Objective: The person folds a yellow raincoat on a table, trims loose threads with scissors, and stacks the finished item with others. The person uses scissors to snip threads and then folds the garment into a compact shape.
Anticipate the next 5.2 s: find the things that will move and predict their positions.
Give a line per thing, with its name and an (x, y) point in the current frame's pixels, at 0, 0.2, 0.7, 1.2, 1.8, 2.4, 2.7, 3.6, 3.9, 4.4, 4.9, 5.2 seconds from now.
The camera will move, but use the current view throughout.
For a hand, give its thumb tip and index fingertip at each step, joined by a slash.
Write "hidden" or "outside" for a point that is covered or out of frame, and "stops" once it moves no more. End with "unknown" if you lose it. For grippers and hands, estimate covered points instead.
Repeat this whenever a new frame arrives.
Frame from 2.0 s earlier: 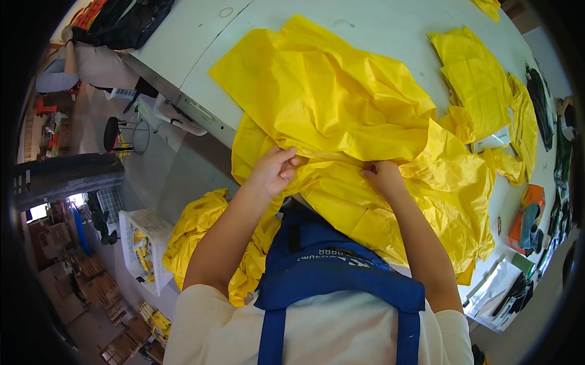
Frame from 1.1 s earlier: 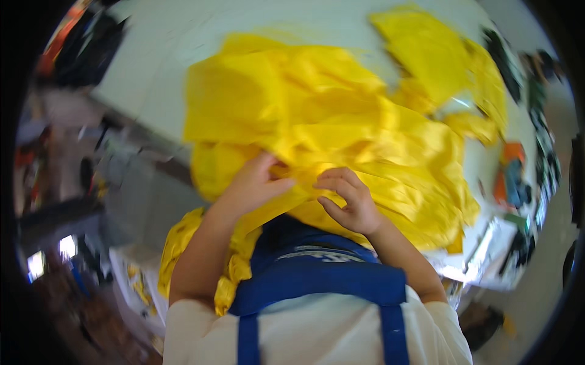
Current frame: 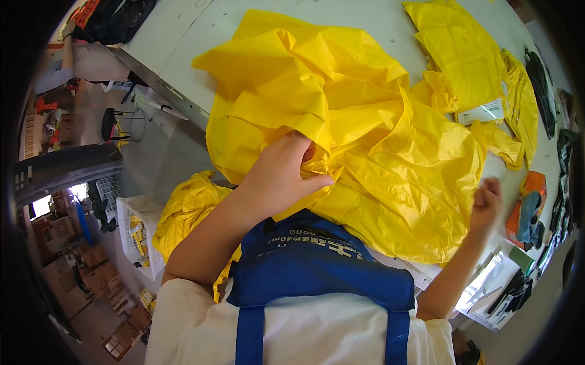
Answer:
yellow raincoat: (343, 137) (332, 136) (319, 130) (321, 129) (328, 129) (332, 128) (331, 126) (327, 133) (313, 134) (331, 133) (350, 136) (343, 134)
small metal thread snips: (484, 187) (367, 169) (328, 174) (335, 171) (332, 172) (332, 177) (339, 177) (277, 215) (284, 207) (311, 188) (497, 193) (501, 209)
left hand: (328, 181)/(314, 145) (328, 185)/(313, 147) (320, 191)/(310, 148) (321, 192)/(310, 149) (323, 192)/(311, 150) (324, 197)/(315, 151) (323, 197)/(313, 152) (277, 128)/(279, 120) (267, 152)/(275, 137) (274, 171)/(271, 156) (238, 169)/(238, 158) (237, 101)/(244, 93)
right hand: (487, 194)/(486, 182) (381, 187)/(381, 160) (367, 184)/(359, 156) (368, 183)/(361, 156) (371, 182)/(361, 156) (366, 185)/(357, 162) (367, 187)/(361, 163) (295, 196)/(283, 185) (285, 182)/(280, 170) (309, 177)/(301, 164) (495, 190)/(501, 196) (474, 138)/(473, 142)

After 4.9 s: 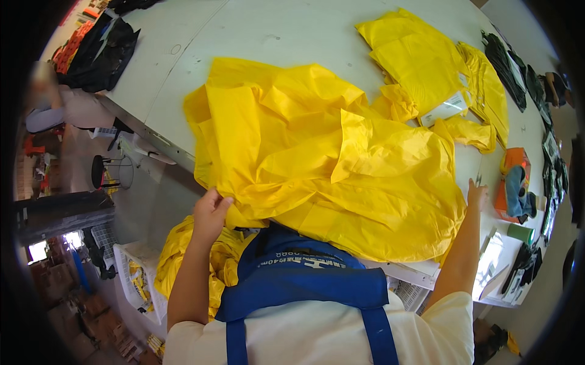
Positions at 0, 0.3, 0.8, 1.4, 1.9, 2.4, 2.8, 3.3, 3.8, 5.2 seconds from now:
yellow raincoat: (324, 160) (318, 159) (315, 174) (281, 123) (300, 147) hidden (335, 77) (346, 117) (387, 141) (357, 126)
small metal thread snips: (479, 181) (488, 194) stops
left hand: (229, 203)/(227, 194) (220, 142)/(226, 134) (172, 173)/(168, 166) (86, 88)/(93, 84) (82, 15)/(84, 16) unknown
right hand: (477, 178)/(484, 183) (443, 137)/(444, 140) (476, 234)/(473, 226) (559, 233)/(558, 218) unknown

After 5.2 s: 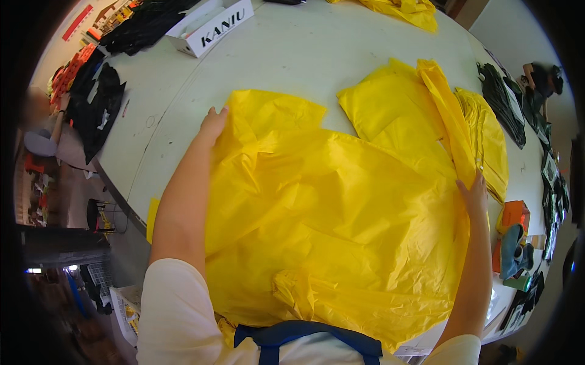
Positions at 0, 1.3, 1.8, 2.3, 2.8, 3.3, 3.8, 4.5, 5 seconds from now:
yellow raincoat: (334, 224) (311, 216) (298, 212) (300, 228) (292, 262) (399, 312) (433, 315) (437, 321) (416, 331)
small metal thread snips: (481, 269) (481, 269) (481, 269) (481, 269) (481, 269) (481, 269) (476, 294) (458, 346) (462, 349)
left hand: (226, 107)/(212, 109) (155, 49)/(147, 42) (234, 209)/(226, 185) (261, 249)/(255, 221) (308, 322)/(320, 323) (382, 320)/(385, 314) (425, 338)/(425, 328) (436, 344)/(442, 327) (428, 348)/(434, 334)
right hand: (466, 183)/(480, 173) (541, 183)/(544, 187) (421, 231)/(436, 218) (352, 307)/(356, 294) (366, 304)/(360, 293) (439, 304)/(440, 299) (478, 249)/(482, 243) (445, 337)/(458, 329) (446, 347)/(450, 337)

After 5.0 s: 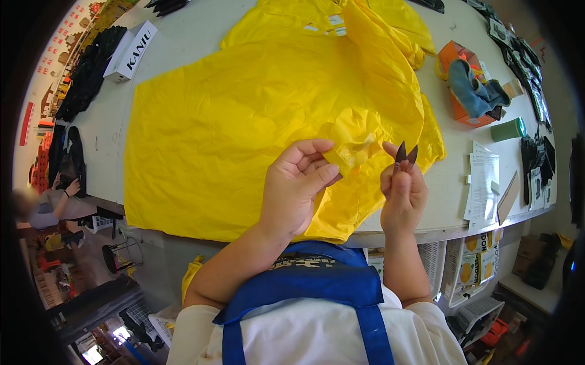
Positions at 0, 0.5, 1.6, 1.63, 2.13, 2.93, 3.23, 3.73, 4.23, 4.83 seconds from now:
yellow raincoat: (279, 137) (270, 137) (261, 138) (256, 141) (212, 149) (203, 163) (242, 149) (231, 153) stops
small metal thread snips: (405, 160) (355, 175) (438, 185) stops
left hand: (333, 167)/(329, 145) (332, 177)/(323, 153) (284, 223)/(286, 206) (283, 229)/(288, 216) (229, 215)/(226, 203) (197, 187)/(189, 179) (180, 192)/(179, 193) (177, 190)/(181, 194) (187, 200)/(185, 196) (152, 218)/(157, 218)
right hand: (384, 172)/(382, 158) (350, 189)/(360, 166) (300, 185)/(303, 181) (298, 182)/(307, 178) (256, 192)/(259, 164) (256, 204)/(255, 179) (299, 227)/(302, 197) (308, 228)/(309, 199) (343, 175)/(357, 156) (354, 238)/(341, 225)

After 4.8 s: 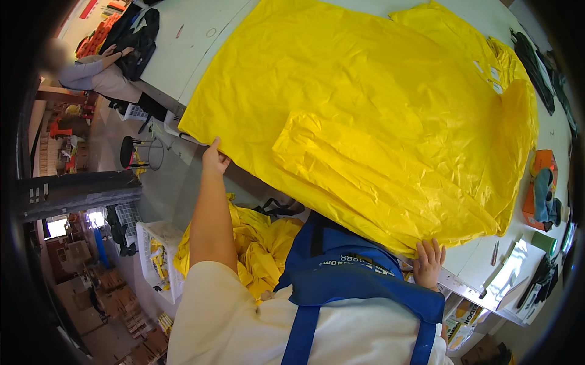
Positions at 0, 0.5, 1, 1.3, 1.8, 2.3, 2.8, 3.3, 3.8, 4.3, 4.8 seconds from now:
yellow raincoat: (366, 128) (370, 128) (390, 126) (403, 139) (409, 144) (423, 135) (434, 144) (420, 145) (390, 131) (396, 114) (438, 134)
left hand: (216, 137)/(221, 140) (186, 109)/(189, 108) (380, 161)/(389, 140) (367, 165)/(377, 144) (445, 169)/(454, 149) (469, 186)/(473, 173) (425, 94)/(422, 97) (483, 129)/(476, 125) (349, 74)/(338, 72) (421, 143)/(418, 112) (454, 184)/(454, 177)
right hand: (418, 261)/(418, 245) (479, 242)/(477, 248) (485, 178)/(490, 176) (483, 231)/(482, 236) (522, 132)/(517, 135) (472, 148)/(486, 111) (498, 214)/(503, 207) (496, 221)/(497, 219) (448, 141)/(450, 131) (439, 161)/(434, 152) (465, 197)/(464, 190)

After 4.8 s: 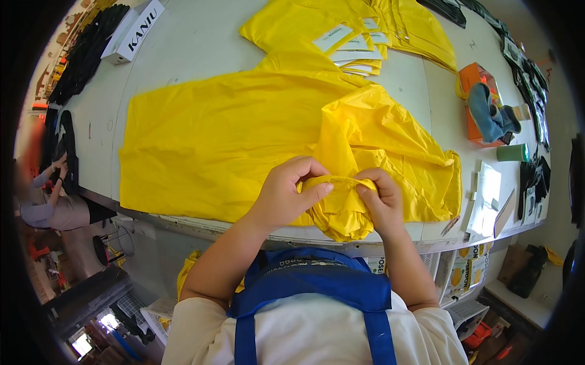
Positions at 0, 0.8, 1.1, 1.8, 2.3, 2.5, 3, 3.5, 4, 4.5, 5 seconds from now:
yellow raincoat: (288, 146) (336, 158) (326, 160) (312, 170) (316, 170) (318, 169) (322, 170) (314, 169) (313, 168) (309, 168) (300, 169)
small metal thread snips: (450, 225) (449, 224) (472, 223) (369, 230) (374, 225) (378, 225) (373, 230) (393, 202) (371, 239) (348, 245) (405, 217)
left hand: (325, 189)/(319, 183) (339, 217)/(345, 220) (329, 218)/(339, 227) (326, 231)/(331, 240) (327, 234)/(330, 244) (329, 239)/(331, 248) (331, 240)/(330, 246) (331, 219)/(343, 220) (340, 219)/(347, 221) (342, 215)/(345, 226) (340, 210)/(333, 235)
right hand: (358, 187)/(354, 181) (448, 227)/(451, 228) (467, 224)/(467, 220) (372, 245)/(372, 215) (368, 241)/(369, 221) (376, 242)/(377, 223) (372, 245)/(378, 221) (375, 214)/(373, 209) (369, 235)/(367, 224) (358, 238)/(357, 231) (390, 230)/(400, 202)

